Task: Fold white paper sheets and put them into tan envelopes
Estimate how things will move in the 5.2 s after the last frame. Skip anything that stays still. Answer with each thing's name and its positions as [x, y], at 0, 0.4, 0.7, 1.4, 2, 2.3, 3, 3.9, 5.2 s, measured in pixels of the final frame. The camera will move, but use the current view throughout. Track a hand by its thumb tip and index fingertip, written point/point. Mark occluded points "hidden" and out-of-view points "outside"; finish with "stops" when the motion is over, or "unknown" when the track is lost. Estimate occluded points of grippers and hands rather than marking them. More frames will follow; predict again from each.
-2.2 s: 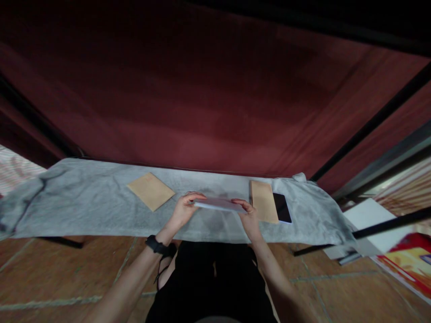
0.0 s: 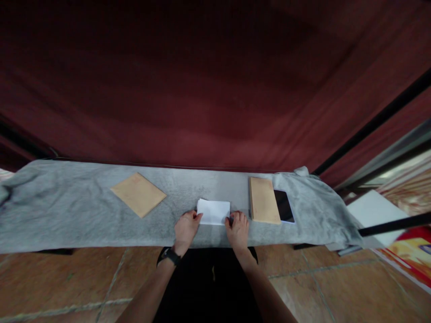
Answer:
left hand: [201, 215]/[197, 220] [200, 214]/[196, 218] [200, 215]/[196, 218] [200, 215]/[196, 217] [216, 212]/[214, 203] [217, 212]/[213, 203] [223, 215]/[214, 202] [222, 216]/[215, 202] [220, 232]/[221, 219]
right hand: [229, 219]/[230, 217] [229, 218]/[231, 215] [229, 218]/[230, 211] [229, 218]/[230, 211] [229, 218]/[230, 212] [232, 218]/[229, 220] [233, 222]/[231, 224] [227, 215]/[223, 207] [224, 217]/[224, 206]

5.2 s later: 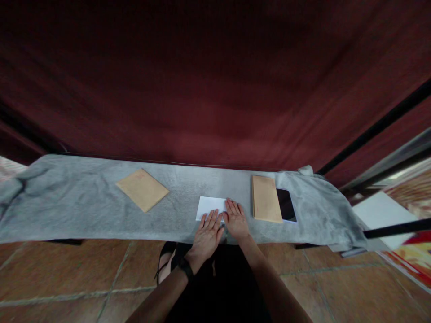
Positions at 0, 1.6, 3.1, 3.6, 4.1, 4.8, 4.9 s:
white paper sheet: [212, 208] [215, 209] [214, 217] [216, 211] [214, 212] [218, 210] [217, 211]
left hand: [222, 229]/[223, 216] [202, 219]/[200, 206] [205, 206]/[203, 208] [204, 205]/[205, 206] [204, 206]/[205, 206] [219, 213]/[219, 204] [220, 215]/[219, 204]
right hand: [225, 214]/[226, 203] [227, 219]/[224, 207] [224, 200]/[224, 204] [228, 201]/[226, 198] [223, 214]/[221, 205] stops

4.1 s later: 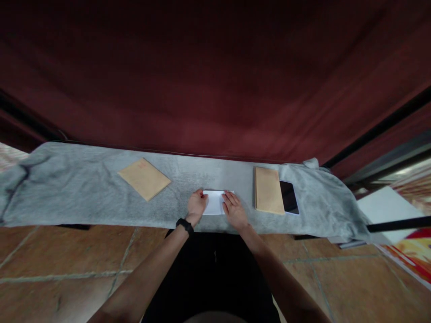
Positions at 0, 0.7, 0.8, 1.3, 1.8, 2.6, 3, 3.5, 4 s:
left hand: [205, 197]/[206, 197] [220, 204]/[221, 195] [221, 206]/[221, 195] [221, 206]/[214, 194] [224, 206]/[214, 194] [220, 207]/[217, 194] [207, 209]/[206, 197] [235, 207]/[232, 197] [225, 206]/[221, 194]
right hand: [224, 205]/[222, 196] [225, 205]/[222, 196] [225, 205]/[223, 195] [228, 206]/[229, 195] [231, 219]/[230, 207] [224, 222]/[224, 209] stops

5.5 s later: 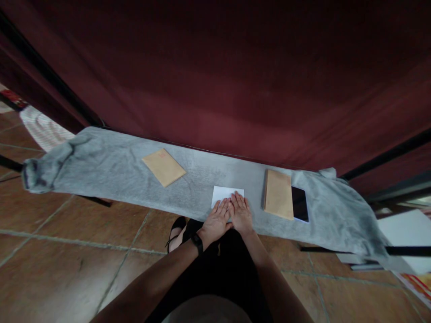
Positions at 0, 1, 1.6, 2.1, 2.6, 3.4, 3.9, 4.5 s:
left hand: [233, 224]/[233, 206] [227, 208]/[224, 193] [230, 203]/[227, 190] [216, 201]/[212, 190] unknown
right hand: [230, 206]/[232, 196] [234, 207]/[237, 196] [234, 207]/[236, 196] [240, 205]/[242, 195] [249, 202]/[245, 198] [249, 204]/[245, 192] [243, 209]/[237, 209] [227, 208]/[223, 199]

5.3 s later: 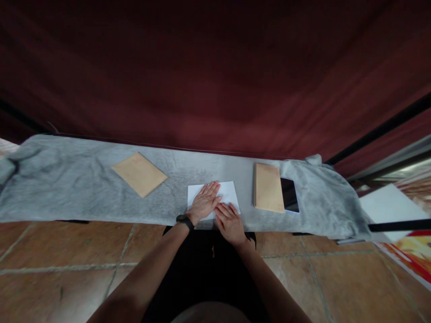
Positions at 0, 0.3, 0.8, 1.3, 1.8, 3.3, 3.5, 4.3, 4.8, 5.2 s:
left hand: [222, 199]/[223, 189] [223, 203]/[223, 192] [217, 230]/[221, 217] [209, 219]/[207, 203] [198, 210]/[194, 197] [211, 198]/[212, 188] [214, 202]/[215, 190] [194, 208]/[194, 202] [198, 205]/[195, 203] [195, 204]/[194, 204]
right hand: [218, 218]/[212, 210] [225, 214]/[218, 208] [221, 209]/[214, 203] [220, 197]/[220, 186] [234, 199]/[238, 188] [228, 213]/[231, 199] [228, 213]/[231, 199] [228, 214]/[230, 201] [227, 217]/[229, 203] [225, 207]/[222, 195]

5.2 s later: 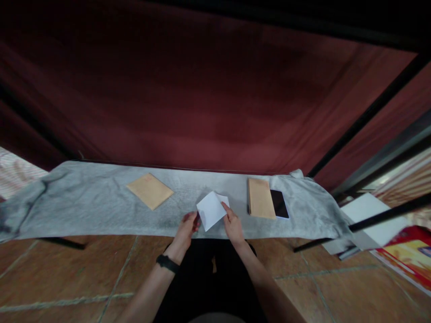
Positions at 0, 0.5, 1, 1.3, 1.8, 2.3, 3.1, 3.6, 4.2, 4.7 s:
white paper sheet: [211, 210] [222, 210] [219, 211] [219, 211] [213, 209] [214, 213] [219, 208] stops
left hand: [199, 214]/[197, 214] [210, 218]/[208, 213] unknown
right hand: [224, 213]/[222, 204] [230, 215]/[230, 211] [236, 215]/[237, 213] [235, 215]/[237, 213] [233, 205]/[238, 195] [230, 236]/[222, 223] [231, 218]/[230, 215] [231, 215]/[233, 206] [230, 216]/[228, 206] [227, 216]/[226, 207]

